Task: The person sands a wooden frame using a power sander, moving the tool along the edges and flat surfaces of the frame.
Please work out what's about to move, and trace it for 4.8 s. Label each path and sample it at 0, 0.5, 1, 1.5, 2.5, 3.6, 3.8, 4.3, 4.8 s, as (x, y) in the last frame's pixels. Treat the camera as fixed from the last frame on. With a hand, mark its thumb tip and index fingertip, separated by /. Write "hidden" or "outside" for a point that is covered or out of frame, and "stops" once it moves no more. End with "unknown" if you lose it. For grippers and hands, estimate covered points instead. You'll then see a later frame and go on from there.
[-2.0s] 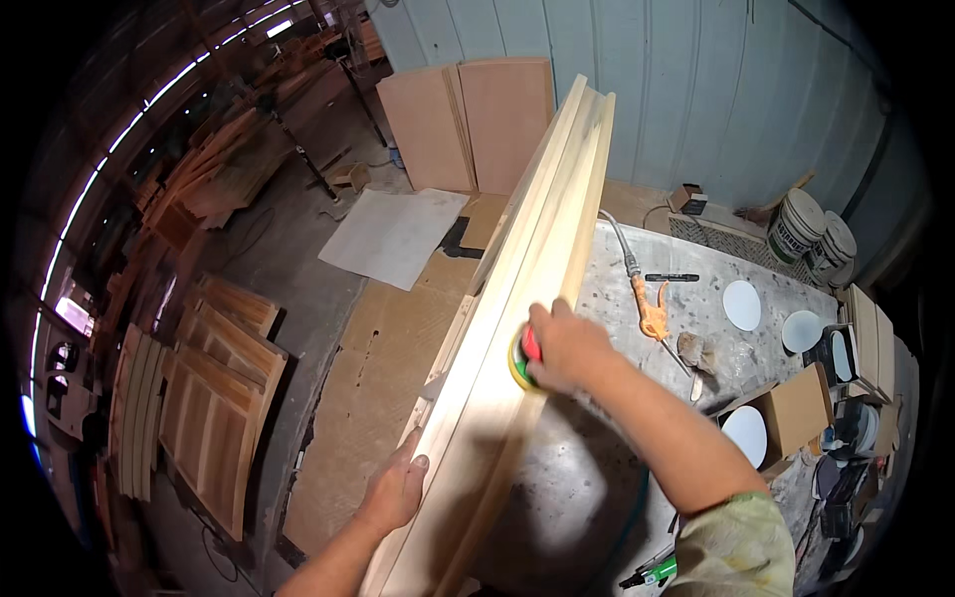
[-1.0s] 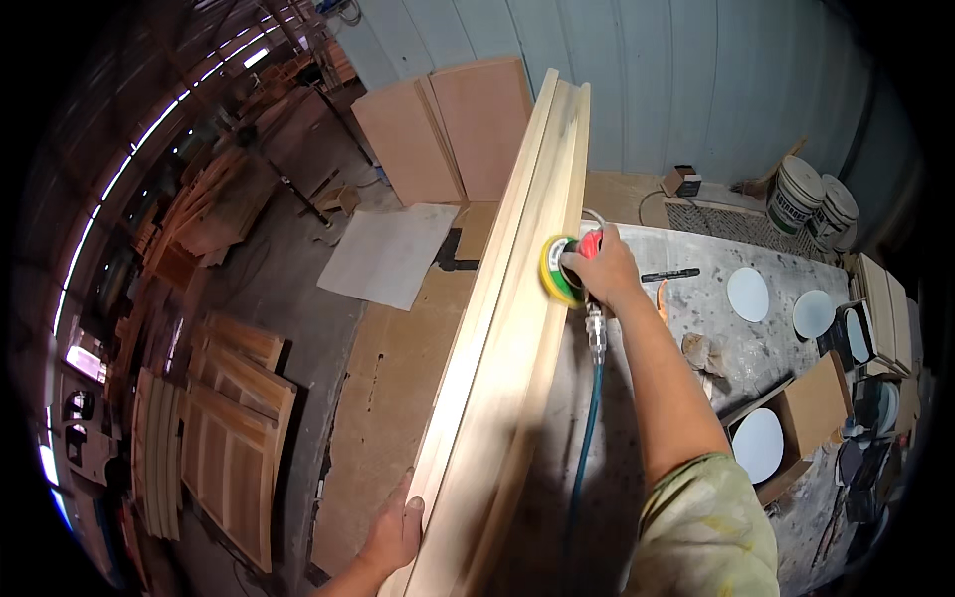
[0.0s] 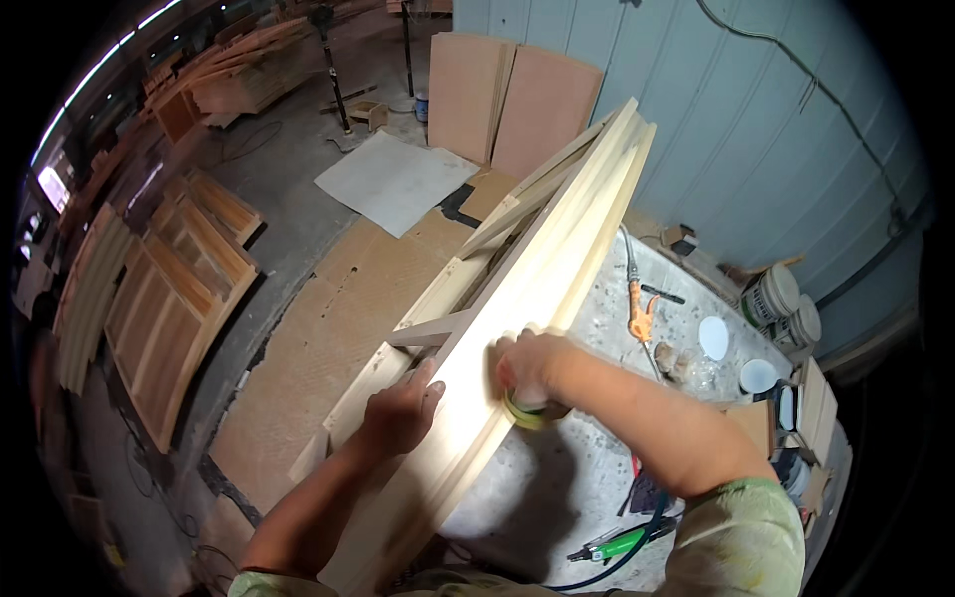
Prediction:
red air sander with yellow-green pad: (525, 393) (614, 281) (441, 542) (492, 472) (410, 575) (376, 590) (465, 530) outside outside
left hand: (437, 389)/(427, 364) (463, 383)/(451, 362) (408, 460)/(398, 426) (362, 539)/(339, 506) (345, 568)/(315, 533) outside/(268, 577) outside/(272, 570) (271, 594)/(269, 564) (248, 574)/(278, 568)
right hand: (519, 396)/(510, 360) (596, 289)/(612, 246) (458, 556)/(438, 508) (483, 485)/(492, 437) (423, 591)/(401, 542) outside/(376, 578) (452, 536)/(497, 510) outside outside

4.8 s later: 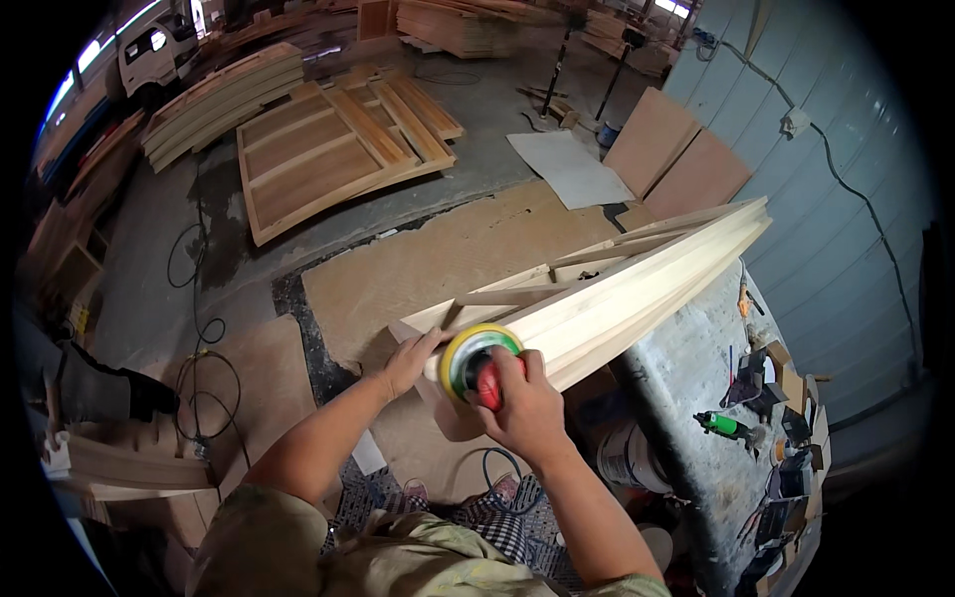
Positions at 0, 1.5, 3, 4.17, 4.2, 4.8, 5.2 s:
red air sander with yellow-green pad: (483, 372) (544, 332) (662, 267) (703, 244) (705, 246) (688, 242) (692, 234)
left hand: (435, 327)/(457, 345) (398, 326)/(430, 345) (548, 312)/(532, 313) (580, 303)/(572, 301) (584, 301)/(575, 299) (617, 280)/(601, 271) (628, 276)/(609, 268)
right hand: (475, 403)/(498, 350) (538, 362)/(553, 329) (657, 271)/(679, 255) (695, 251)/(710, 239) (702, 248)/(718, 238) (682, 258)/(691, 236) (688, 243)/(701, 227)

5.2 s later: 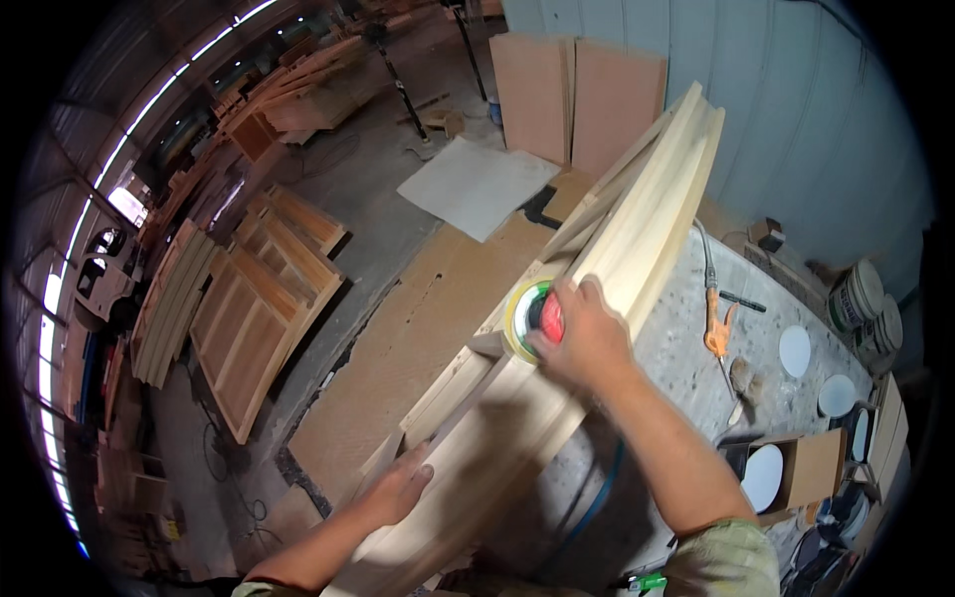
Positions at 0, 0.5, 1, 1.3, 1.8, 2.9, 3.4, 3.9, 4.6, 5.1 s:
red air sander with yellow-green pad: (539, 318) (613, 249) (553, 297) (545, 285) (576, 270) (612, 216) (608, 206) (647, 191) (540, 306) (580, 306)
left hand: (426, 469)/(421, 445) (455, 448)/(442, 424) (443, 460)/(429, 435) (436, 462)/(422, 436) (440, 457)/(426, 431) (423, 468)/(414, 443) (403, 480)/(390, 477) (416, 473)/(409, 478) (428, 463)/(417, 439) (428, 465)/(418, 439)
right hand: (534, 341)/(558, 287) (604, 259)/(630, 227) (551, 317)/(574, 267) (541, 308)/(562, 256) (576, 287)/(598, 244) (611, 231)/(632, 196) (610, 217)/(630, 185) (643, 196)/(661, 168) (552, 320)/(545, 284) (574, 320)/(605, 285)

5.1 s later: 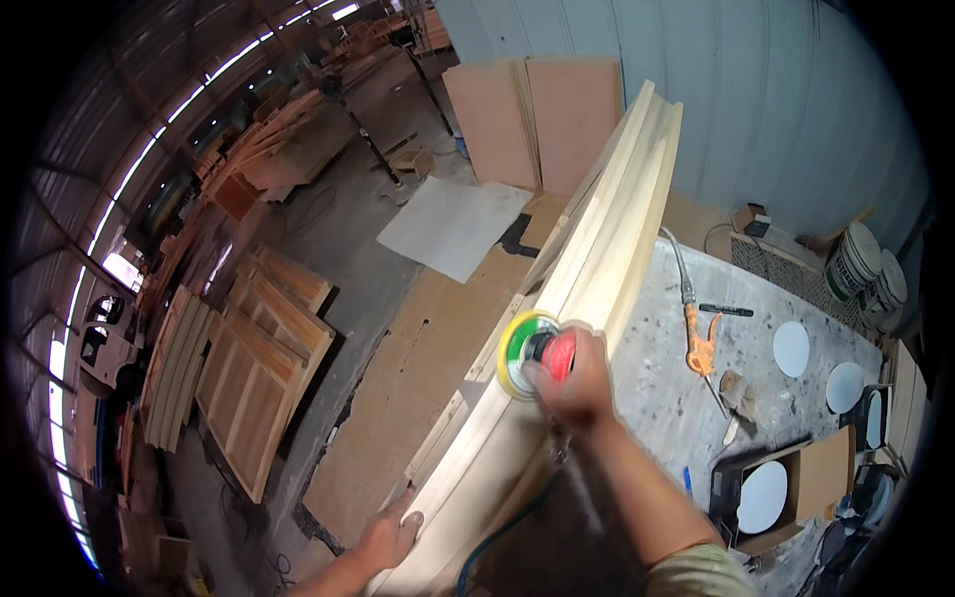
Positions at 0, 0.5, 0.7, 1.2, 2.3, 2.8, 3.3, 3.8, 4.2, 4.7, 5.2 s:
red air sander with yellow-green pad: (539, 354) (574, 256) (544, 276) (492, 354) (356, 566) outside outside outside outside hidden hidden
left hand: (416, 519)/(407, 494) (429, 508)/(419, 483) (427, 509)/(418, 485) (438, 496)/(436, 478) (375, 572)/(380, 548) outside outside outside outside outside outside
right hand: (534, 370)/(563, 328) (576, 259)/(595, 220) (554, 276)/(574, 232) (541, 318)/(556, 273) (457, 473)/(482, 433) (422, 558)/(457, 534) outside/(349, 595) outside (408, 596)/(381, 589) (664, 470)/(684, 443) (597, 539)/(601, 525)

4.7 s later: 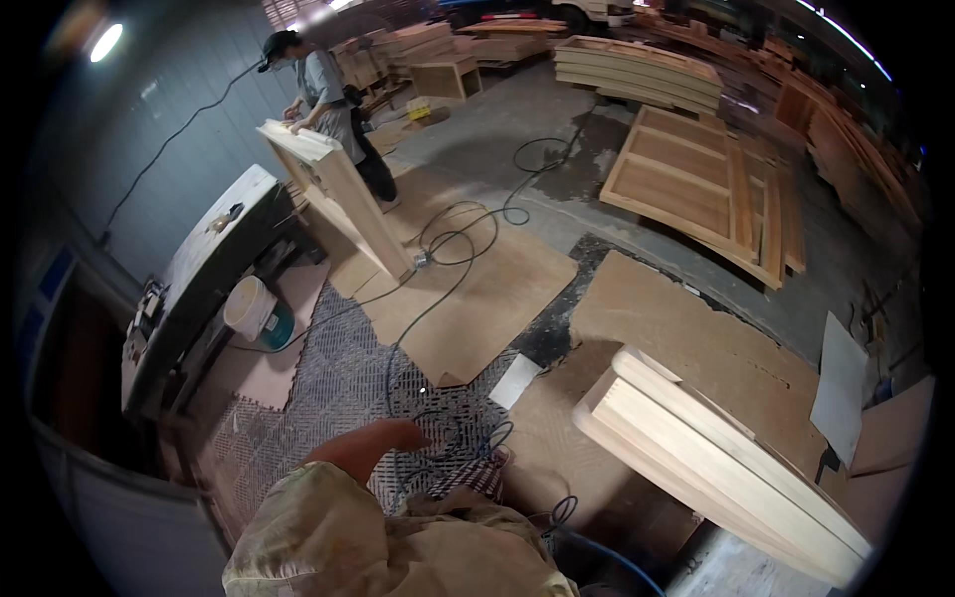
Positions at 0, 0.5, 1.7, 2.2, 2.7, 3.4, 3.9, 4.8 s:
gray air sander with yellow pad: (416, 263) (416, 263) (416, 263) (416, 263) (437, 283) (464, 224) (573, 385) (661, 426)
left hand: (431, 446)/(419, 443) (396, 443)/(394, 449) (410, 282)/(404, 279) (421, 284)/(421, 268) (428, 292)/(439, 285) (463, 234)/(473, 265) (642, 326)/(643, 340) (680, 410)/(695, 416)
right hand: outside outside (484, 333)/(496, 333) (449, 331)/(465, 326) (431, 326)/(453, 326) (446, 237)/(491, 238) (570, 403)/(594, 457) (645, 424)/(668, 460)

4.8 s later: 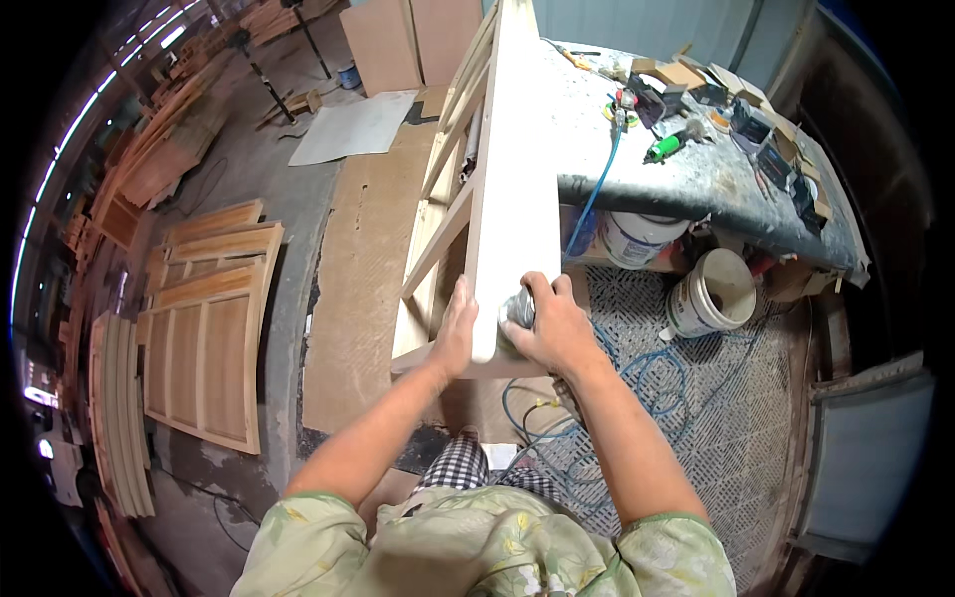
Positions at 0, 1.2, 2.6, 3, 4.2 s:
gray air sander with yellow pad: (521, 310) (519, 323) (523, 257) (518, 306) (520, 138)
left hand: (471, 299)/(460, 281) (484, 281)/(465, 263) (477, 288)/(460, 272) (472, 309)/(452, 289) (478, 226)/(457, 230)
right hand: (510, 328)/(530, 284) (511, 345)/(539, 308) (517, 278)/(527, 239) (513, 318)/(514, 273) (519, 150)/(517, 124)

